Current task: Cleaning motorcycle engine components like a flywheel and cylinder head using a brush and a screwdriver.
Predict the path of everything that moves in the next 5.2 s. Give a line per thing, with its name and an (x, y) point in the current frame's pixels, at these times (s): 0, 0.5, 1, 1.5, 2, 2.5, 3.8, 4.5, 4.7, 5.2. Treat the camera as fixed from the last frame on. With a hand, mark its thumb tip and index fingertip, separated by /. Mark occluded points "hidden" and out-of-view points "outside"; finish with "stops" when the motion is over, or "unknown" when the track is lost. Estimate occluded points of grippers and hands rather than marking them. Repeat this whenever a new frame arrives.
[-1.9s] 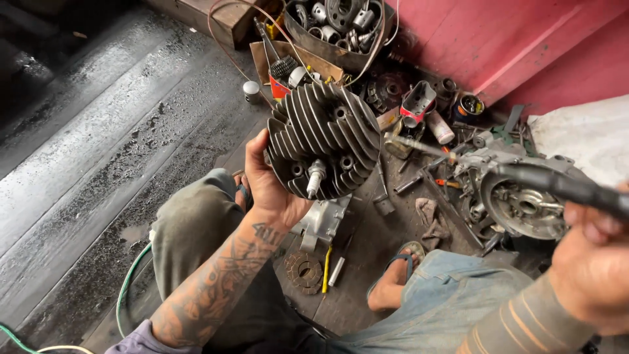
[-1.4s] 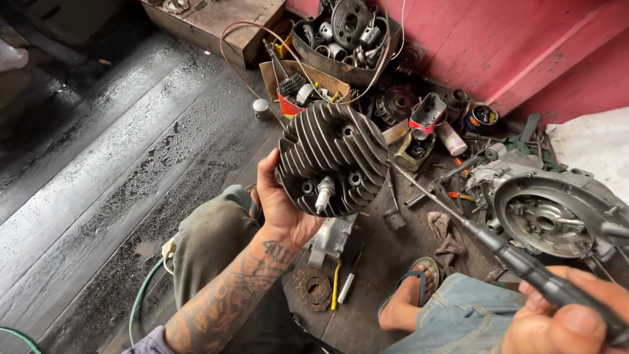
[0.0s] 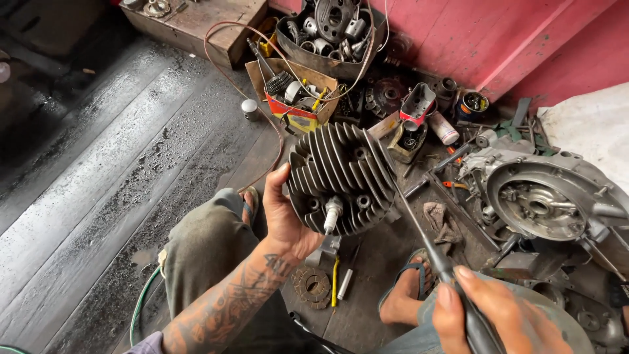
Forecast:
finned cylinder head with spark plug: (342, 178) (343, 180) (338, 176) (331, 170) (333, 172) (340, 176) (344, 180) (346, 182) stops
long black-handled screwdriver: (440, 262) (434, 258) (440, 266) (441, 229) (449, 253) (448, 258) (450, 256) (454, 270) (445, 253) (444, 252)
left hand: (289, 166)/(319, 158) (291, 168)/(326, 158) (285, 164)/(321, 151) (276, 161)/(315, 149) (280, 161)/(317, 150) (286, 163)/(321, 151) (293, 167)/(327, 158) (296, 168)/(330, 161) (297, 168)/(332, 160) (297, 169)/(326, 162)
right hand: (442, 283)/(455, 276) (437, 280)/(459, 270) (450, 295)/(471, 288) (449, 257)/(468, 245) (463, 286)/(480, 273) (459, 292)/(483, 280) (458, 287)/(479, 273) (465, 295)/(483, 284) (451, 275)/(463, 275) (450, 275)/(466, 270)

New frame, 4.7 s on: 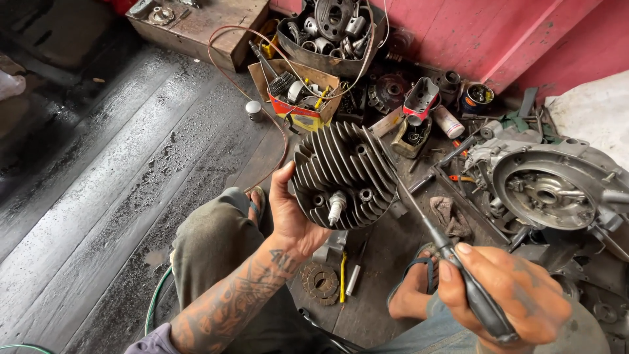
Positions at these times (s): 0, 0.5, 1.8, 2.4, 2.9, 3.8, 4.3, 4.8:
finned cylinder head with spark plug: (344, 175) (345, 177) (337, 174) (325, 169) (353, 205) (366, 228) (368, 228) (376, 233)
long black-handled screwdriver: (440, 240) (439, 240) (425, 233) (466, 272) (549, 188) (477, 154) (474, 167) (469, 168)
left hand: (294, 163)/(328, 154) (293, 164)/(322, 156) (283, 164)/(312, 153) (275, 157)/(306, 147) (304, 180)/(336, 184) (327, 202)/(347, 212) (334, 207)/(355, 203) (341, 221)/(350, 219)
right hand: (448, 262)/(458, 261) (447, 262)/(461, 256) (432, 259)/(421, 263) (516, 311)/(503, 300) (624, 189)/(590, 181) (483, 134)/(486, 140) (469, 152)/(477, 155) (466, 152)/(471, 157)

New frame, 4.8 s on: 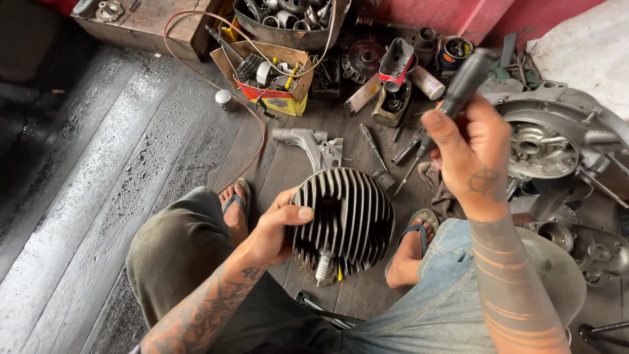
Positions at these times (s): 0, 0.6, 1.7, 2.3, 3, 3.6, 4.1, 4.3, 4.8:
finned cylinder head with spark plug: (343, 220) (337, 211) (338, 207) (340, 211) (339, 208) (348, 218) (352, 221) (354, 222) (359, 226)
long black-handled screwdriver: (429, 139) (529, 116) (458, 141) (480, 137) (476, 130) (468, 136) (434, 149) (435, 147) (545, 123)
left hand: (305, 213)/(315, 208) (289, 191)/(320, 195) (295, 189)/(314, 191) (296, 195)/(319, 192) (291, 190)/(313, 195) (307, 209)/(325, 202) (315, 209)/(329, 206) (316, 208)/(333, 205) (323, 212)/(341, 206)
right hand: (423, 121)/(432, 126) (571, 81)/(567, 89) (471, 115)/(478, 114) (502, 109)/(496, 111) (504, 104)/(501, 104) (483, 106)/(491, 108) (434, 123)/(447, 124) (435, 122)/(441, 113) (599, 98)/(574, 107)

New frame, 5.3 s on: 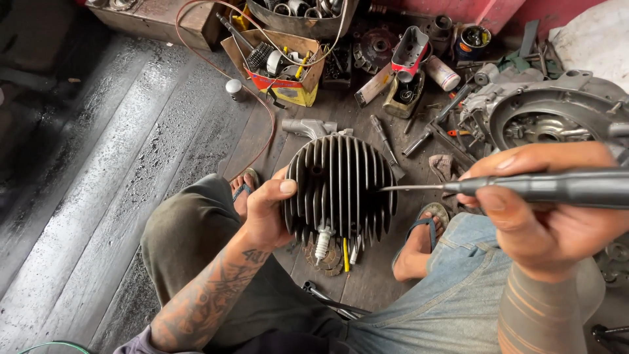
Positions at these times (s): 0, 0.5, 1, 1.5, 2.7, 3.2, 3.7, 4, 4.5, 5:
finned cylinder head with spark plug: (340, 190) (345, 204) (344, 197) (339, 189) (328, 175) (323, 173) (285, 152) (279, 148) (284, 151) (286, 151)
long black-handled screwdriver: (467, 187) (459, 200) (448, 216) (474, 199) (407, 232) (410, 240) (385, 247) (406, 264) (402, 248) (415, 242)
left hand: (289, 185)/(319, 173) (301, 203)/(312, 195) (300, 192)/(319, 185) (291, 174)/(321, 176) (278, 164)/(313, 163) (274, 161)/(309, 161) (229, 145)/(261, 132) (222, 144)/(254, 130) (227, 144)/(258, 131) (229, 143)/(261, 132)
right hand: (491, 185)/(527, 160) (481, 205)/(506, 179) (458, 236)/(489, 205) (517, 213)/(529, 185) (403, 260)/(418, 228) (414, 263)/(420, 230) (391, 265)/(386, 255) (417, 292)/(416, 268) (411, 268)/(407, 247) (431, 266)/(424, 248)

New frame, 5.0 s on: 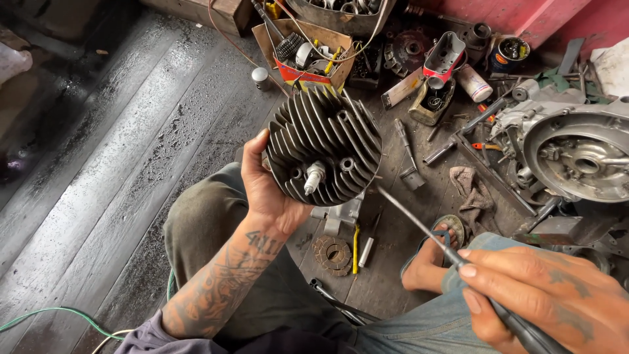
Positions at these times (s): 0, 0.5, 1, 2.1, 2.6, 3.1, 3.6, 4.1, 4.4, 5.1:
finned cylinder head with spark plug: (323, 147) (325, 146) (322, 143) (316, 139) (313, 137) (311, 137) (305, 133) (301, 130) (312, 136) (313, 139)
long black-handled screwdriver: (456, 259) (459, 245) (470, 252) (422, 255) (468, 252) (465, 243) (404, 244) (435, 263) (408, 244) (441, 263)
left hand: (266, 132)/(300, 124) (267, 132)/(303, 124) (265, 131)/(300, 122) (260, 131)/(296, 122) (253, 132)/(292, 115) (253, 132)/(294, 116) (247, 130)/(289, 112) (243, 128)/(285, 110) (253, 131)/(292, 115) (256, 131)/(295, 116)
right hand: (470, 285)/(469, 267) (463, 272)/(476, 245) (482, 270)/(499, 248) (424, 268)/(435, 262) (485, 285)/(482, 250) (477, 264)/(481, 241) (400, 262)/(413, 239) (432, 278)/(441, 264) (404, 259)/(411, 245) (437, 279)/(449, 265)

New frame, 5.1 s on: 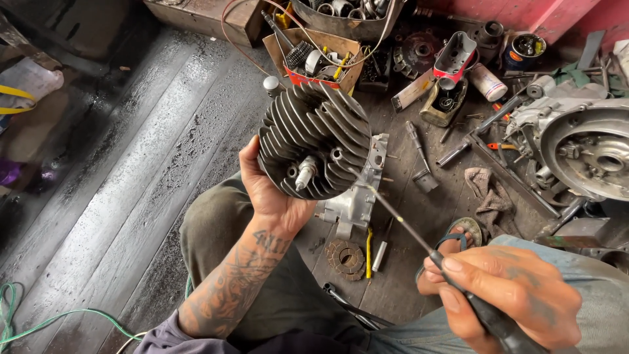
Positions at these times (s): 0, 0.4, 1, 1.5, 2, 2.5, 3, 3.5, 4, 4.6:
long black-handled screwdriver: (441, 264) (432, 269) (413, 291) (384, 276) (402, 282) (389, 277) (401, 268) (394, 272) (406, 276) (395, 290)
right hand: (438, 280)/(448, 265) (429, 278)/(433, 273) (411, 313)/(422, 305) (380, 300)/(389, 297) (398, 305)/(407, 298) (390, 302)/(401, 295) (398, 287)/(404, 285) (393, 300)/(403, 288) (403, 298)/(413, 289) (391, 315)/(404, 308)

